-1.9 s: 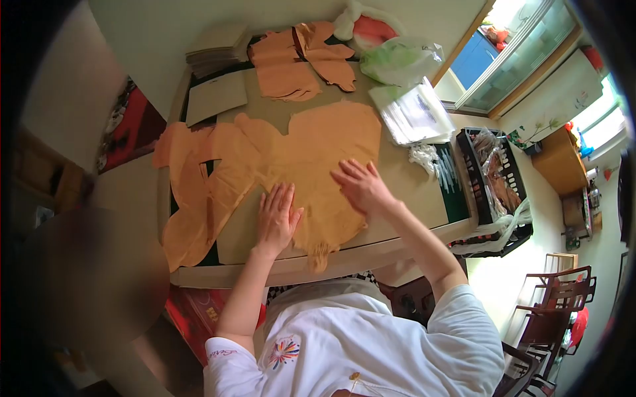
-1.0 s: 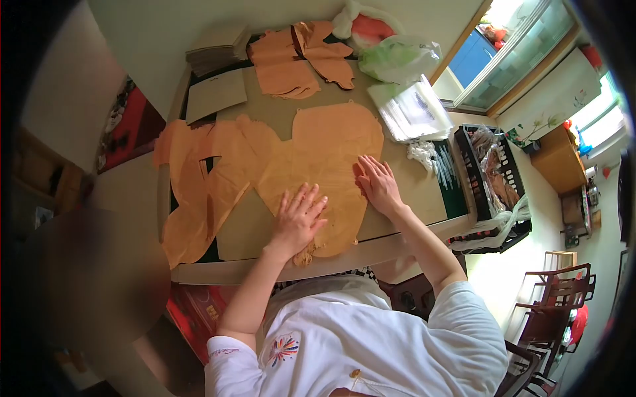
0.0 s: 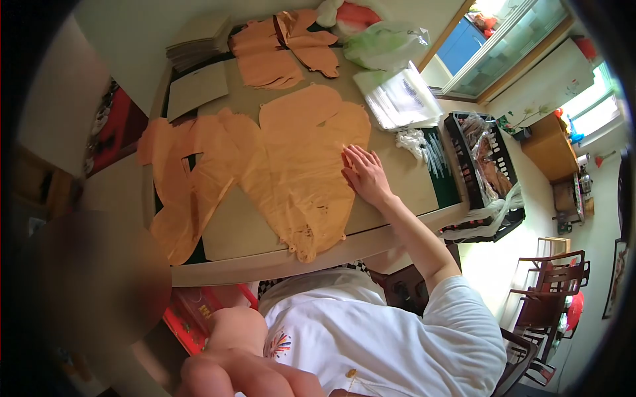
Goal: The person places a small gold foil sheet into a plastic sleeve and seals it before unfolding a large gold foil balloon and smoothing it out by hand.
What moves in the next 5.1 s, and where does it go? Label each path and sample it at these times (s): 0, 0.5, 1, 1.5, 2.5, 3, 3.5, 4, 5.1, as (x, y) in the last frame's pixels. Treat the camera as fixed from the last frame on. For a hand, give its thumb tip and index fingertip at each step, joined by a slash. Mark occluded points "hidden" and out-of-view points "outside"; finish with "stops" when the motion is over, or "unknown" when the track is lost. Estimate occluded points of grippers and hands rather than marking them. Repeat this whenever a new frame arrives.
left hand: outside outside (207, 371)/(233, 353) (274, 206)/(266, 182) (293, 188)/(293, 167) (263, 87)/(264, 83) (261, 83)/(261, 81) (257, 77)/(254, 74) (251, 78)/(250, 74)
right hand: (346, 171)/(347, 150) (347, 171)/(348, 150) (346, 172)/(347, 150) (348, 166)/(344, 146) (346, 153)/(343, 132) (282, 84)/(276, 74) (274, 81)/(269, 75) (272, 64)/(274, 67) (274, 65)/(277, 66)

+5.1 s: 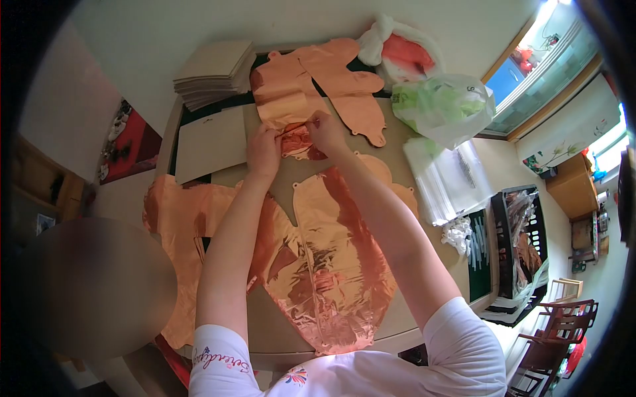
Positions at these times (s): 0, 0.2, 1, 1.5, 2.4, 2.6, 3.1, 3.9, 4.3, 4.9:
rose-gold foil balloon with hanging tab: (298, 89) (297, 88) (303, 69) (350, 53) (326, 319) (330, 346) (325, 307) (336, 270) (341, 259) (343, 261)
left hand: (277, 139)/(276, 133) (280, 139)/(281, 132) (288, 149)/(294, 120) (246, 126)/(243, 112) outside unknown
right hand: (307, 122)/(311, 122) (307, 121)/(314, 121) (329, 33)/(328, 29) (468, 4)/outside (479, 390)/(490, 355) outside/(482, 384) (364, 348)/(348, 322) (369, 184)/(356, 169) (363, 224)/(360, 202) (381, 257)/(376, 239)

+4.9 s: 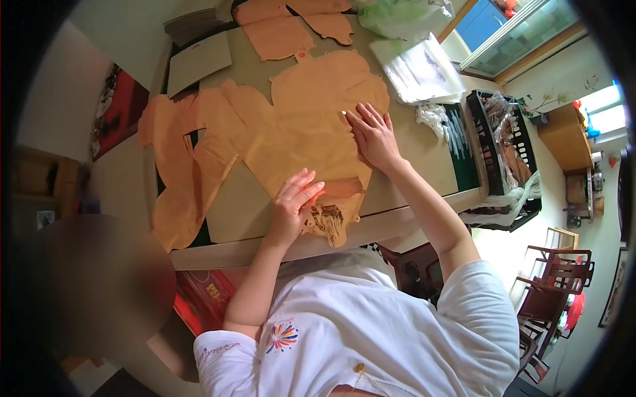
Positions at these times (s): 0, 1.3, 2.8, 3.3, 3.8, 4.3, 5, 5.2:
left hand: (317, 195)/(323, 184) (286, 167)/(275, 142) (331, 165)/(331, 139) (334, 172)/(334, 145) stops
right hand: (356, 129)/(348, 111) (357, 132)/(352, 115) (359, 132)/(352, 116) (359, 131)/(351, 116) (362, 128)/(366, 114) (357, 125)/(364, 124) (356, 135)/(354, 120) (355, 135)/(354, 120)

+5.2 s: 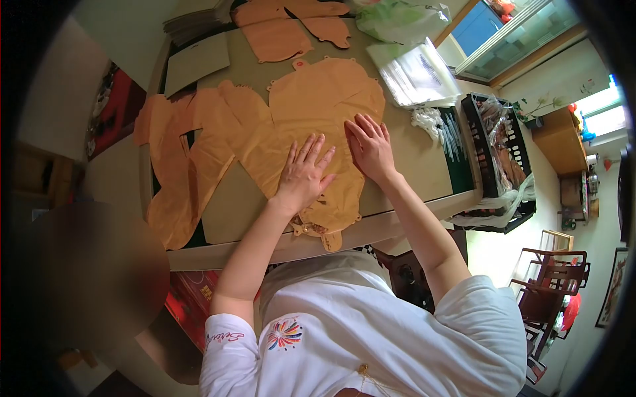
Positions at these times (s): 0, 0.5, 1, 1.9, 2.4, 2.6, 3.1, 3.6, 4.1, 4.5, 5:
right hand: (351, 137)/(350, 122) (353, 137)/(351, 122) (351, 171)/(354, 151) (335, 251)/(331, 240) (333, 252)/(327, 239) (335, 249)/(329, 240) (337, 248)/(332, 245) (338, 248)/(332, 242) (363, 136)/(374, 128) (358, 125)/(360, 128) (369, 144)/(362, 131)

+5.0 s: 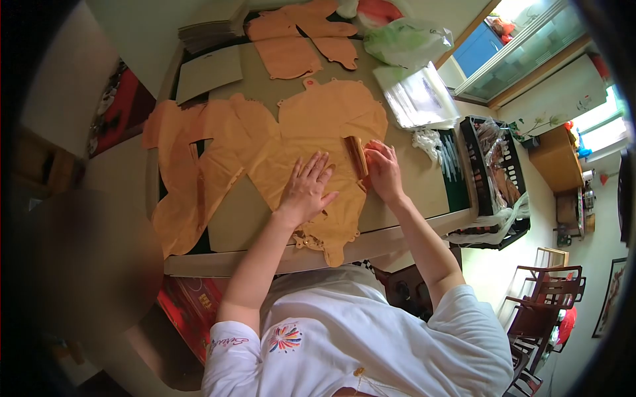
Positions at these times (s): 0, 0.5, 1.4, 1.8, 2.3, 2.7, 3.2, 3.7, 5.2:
rose-gold foil balloon with hanging tab: (325, 151) (326, 151) (327, 149) (323, 149) (321, 146) (322, 145) (321, 144) (315, 140) (313, 142)
left hand: (335, 194)/(332, 166) (336, 195)/(334, 170) (329, 167)/(331, 149) stops
right hand: (372, 163)/(366, 151) (362, 169)/(357, 155) (344, 173)/(338, 154) (352, 105)/(362, 87) (343, 80)/(349, 75) (347, 96)/(356, 92) (351, 86)/(357, 83) (344, 129)/(338, 113) (342, 138)/(345, 119)

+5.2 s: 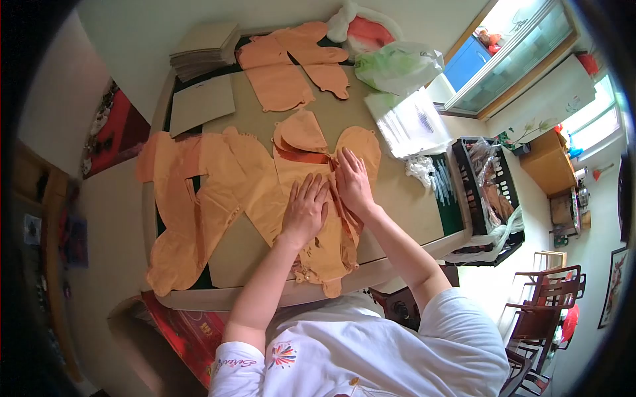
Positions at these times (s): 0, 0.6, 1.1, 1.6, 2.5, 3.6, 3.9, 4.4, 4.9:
large rose-gold foil balloon with spreading lobes: (268, 204) (268, 204) (268, 204) (268, 204) (268, 204) (311, 222) (316, 221) (311, 223) (308, 226)
left hand: (325, 203)/(326, 182) (329, 205)/(328, 186) (321, 174)/(322, 156) (315, 161)/(318, 149) (314, 139)/(314, 125) (326, 177)/(321, 154) stops
right hand: (337, 172)/(340, 152) (335, 176)/(332, 156) (334, 178)/(331, 157) (335, 176)/(333, 155) (333, 178)/(331, 158) (370, 159)/(379, 154) (359, 153)/(374, 131) (351, 136)/(347, 130) (347, 194)/(348, 163)

